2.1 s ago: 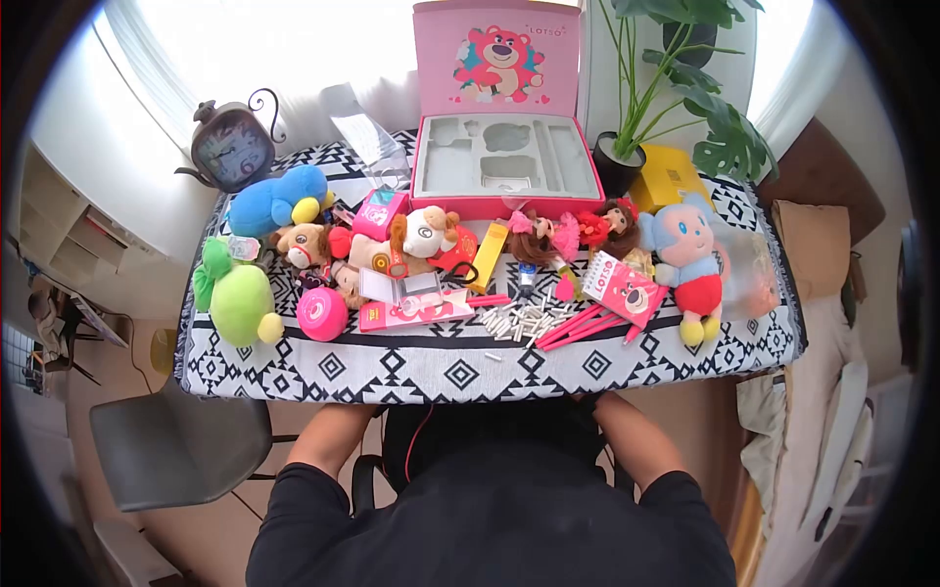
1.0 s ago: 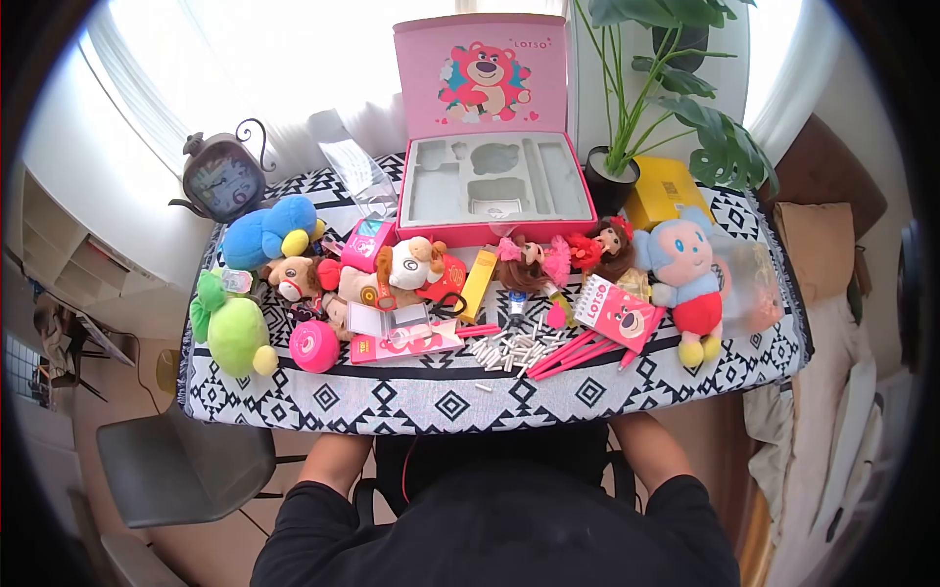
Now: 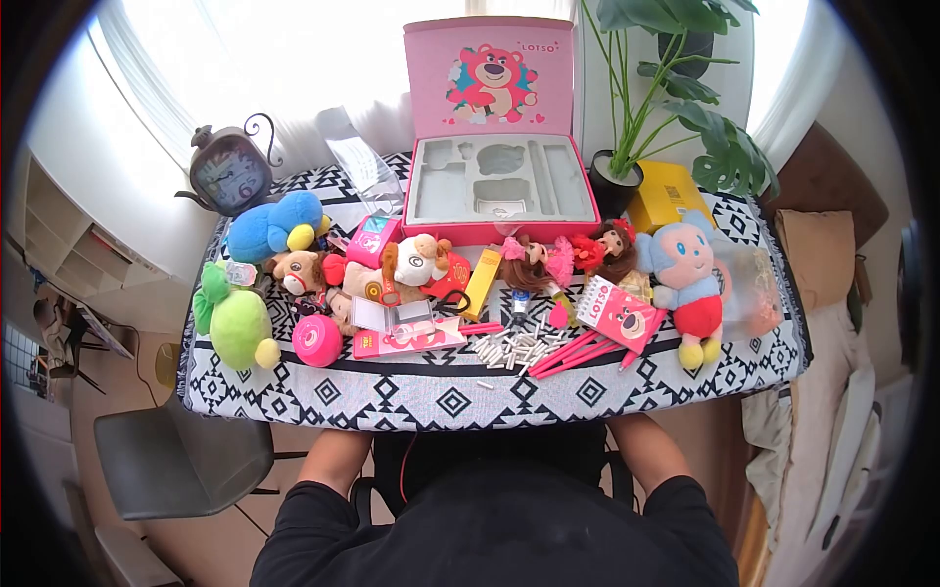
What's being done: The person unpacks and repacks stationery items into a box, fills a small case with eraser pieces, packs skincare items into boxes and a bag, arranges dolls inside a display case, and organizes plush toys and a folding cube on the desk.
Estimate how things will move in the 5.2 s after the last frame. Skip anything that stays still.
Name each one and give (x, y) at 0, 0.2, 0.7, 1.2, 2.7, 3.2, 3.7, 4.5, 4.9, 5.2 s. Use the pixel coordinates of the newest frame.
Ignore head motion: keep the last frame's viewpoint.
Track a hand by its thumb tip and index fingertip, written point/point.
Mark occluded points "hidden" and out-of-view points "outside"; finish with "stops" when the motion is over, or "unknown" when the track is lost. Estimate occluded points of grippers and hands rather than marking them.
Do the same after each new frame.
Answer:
small clear plastic hinged case: (392, 314) (392, 314) (392, 314) (392, 314) (392, 314) (392, 314) (392, 314) (392, 317) (398, 330) (430, 369)

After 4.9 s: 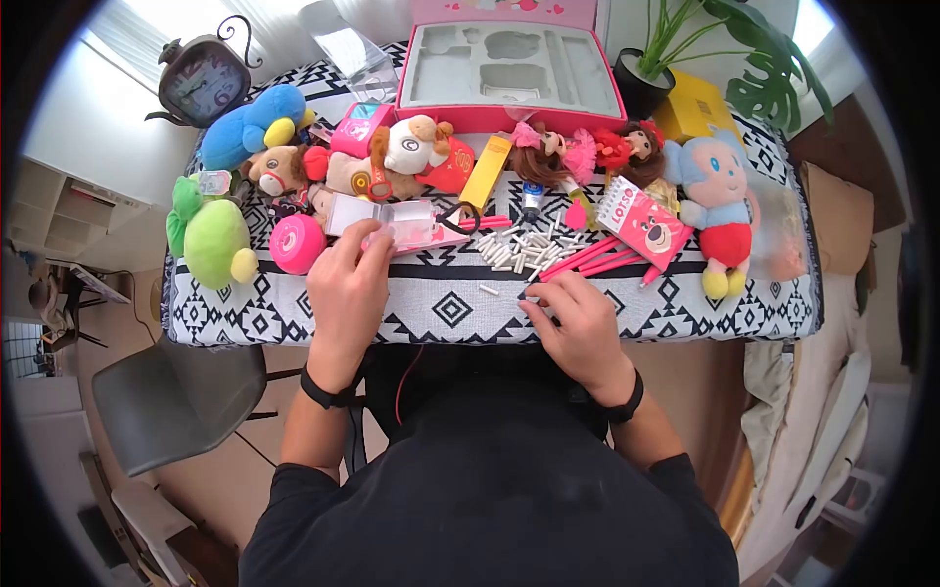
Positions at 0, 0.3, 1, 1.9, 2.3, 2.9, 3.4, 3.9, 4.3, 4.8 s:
small clear plastic hinged case: (385, 222) (422, 269) (415, 273) (449, 295) (457, 297) (454, 298) (447, 297) (446, 299) (462, 302) (459, 302)
small white eraser piece: (489, 291) (489, 291) (518, 284) (468, 314) stops
small white eraser piece: hidden hidden hidden hidden hidden (501, 254) (475, 311) (475, 320) stops
left hand: (392, 250)/(387, 239) (431, 304)/(431, 292) (394, 270)/(345, 242) (445, 293)/(428, 264) stops
right hand: (526, 305)/(535, 293) (495, 301)/(504, 291) (529, 293)/(536, 287) (488, 317)/(487, 310) (512, 263)/(508, 253) (504, 268)/(505, 260) (495, 317)/(487, 310) (487, 308)/(484, 295) (513, 265)/(512, 258) (509, 267)/(511, 260)

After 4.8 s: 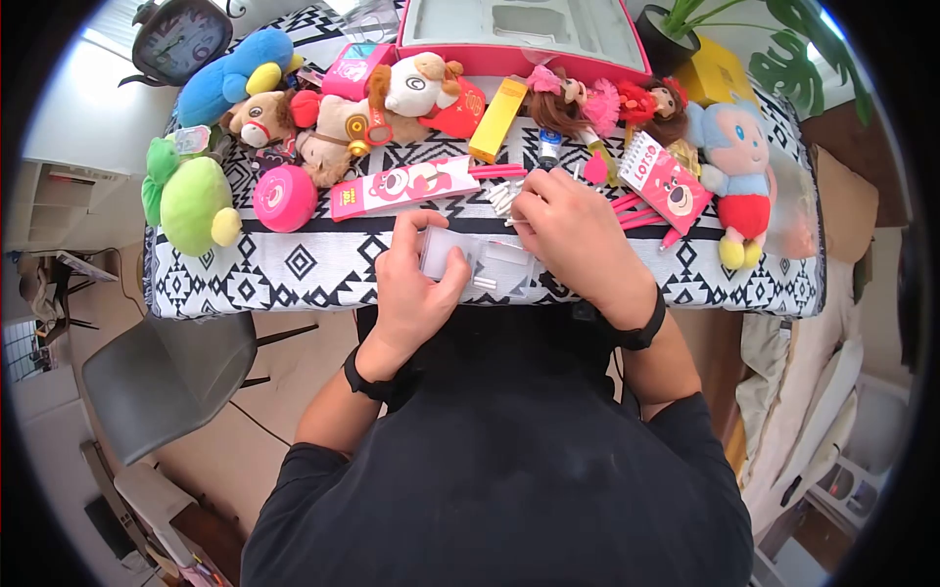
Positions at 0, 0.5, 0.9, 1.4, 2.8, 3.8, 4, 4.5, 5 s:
small white eraser piece: hidden (517, 221) (495, 256) (484, 272) stops
small white eraser piece: hidden hidden hidden hidden (505, 211) (504, 220) (484, 256) (482, 262) (479, 264)
right hand: (525, 221)/(528, 214) (527, 220)/(530, 212) (510, 258)/(519, 251) (493, 277)/(503, 270) (513, 218)/(513, 208) (514, 224)/(521, 218) (497, 261)/(502, 256) (512, 274)/(500, 258) (505, 269)/(490, 255)

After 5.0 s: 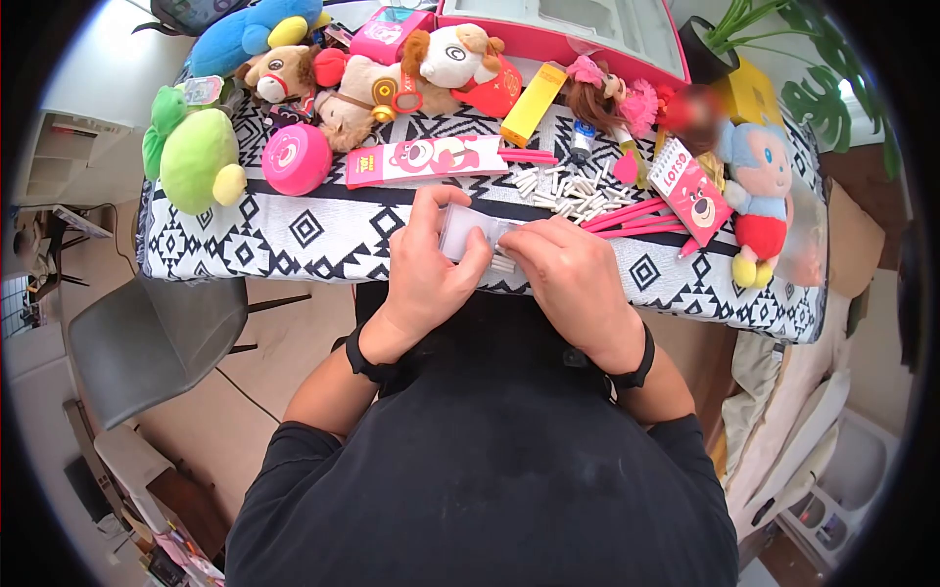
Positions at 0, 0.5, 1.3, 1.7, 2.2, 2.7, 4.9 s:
right hand: (528, 258)/(514, 242) (527, 256)/(508, 241) (523, 250)/(512, 235) (522, 265)/(516, 250) (515, 271)/(517, 262) (517, 271)/(522, 264) (534, 257)/(527, 239)

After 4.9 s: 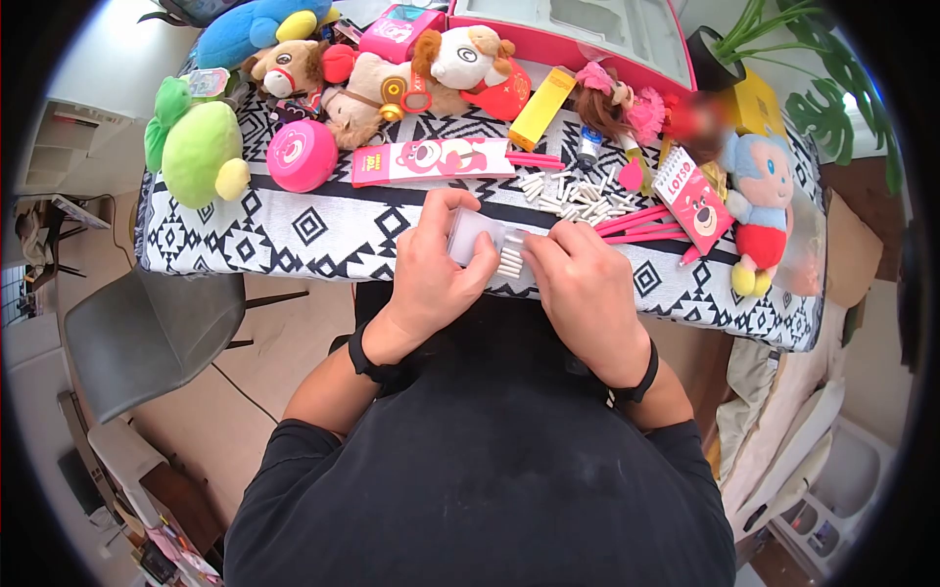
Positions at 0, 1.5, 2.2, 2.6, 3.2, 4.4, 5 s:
right hand: (539, 261)/(533, 243) (549, 196)/(536, 181) (531, 254)/(518, 233) (532, 243)/(535, 227) (539, 246)/(544, 232) (556, 204)/(538, 183) (543, 196)/(537, 184)

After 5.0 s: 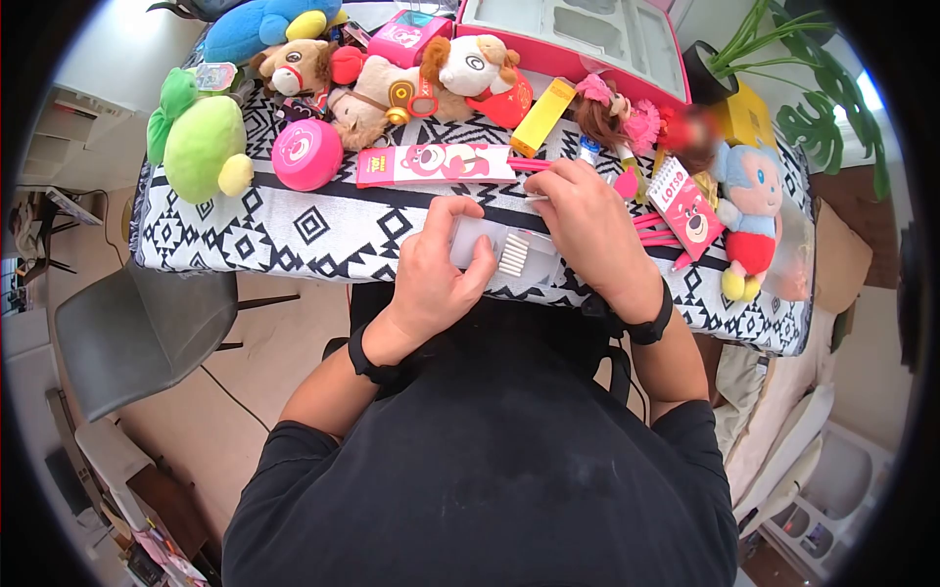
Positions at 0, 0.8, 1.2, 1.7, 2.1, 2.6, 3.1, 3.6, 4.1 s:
small white eraser piece: hidden (536, 197) (542, 201) (544, 203) (520, 237) stops
right hand: (543, 202)/(538, 190) (539, 201)/(542, 191) (539, 200)/(542, 189) (545, 201)/(550, 197) (536, 245)/(537, 233) (540, 249)/(540, 235) (556, 269)/(549, 253) (555, 267)/(550, 257) (547, 272)/(541, 256)

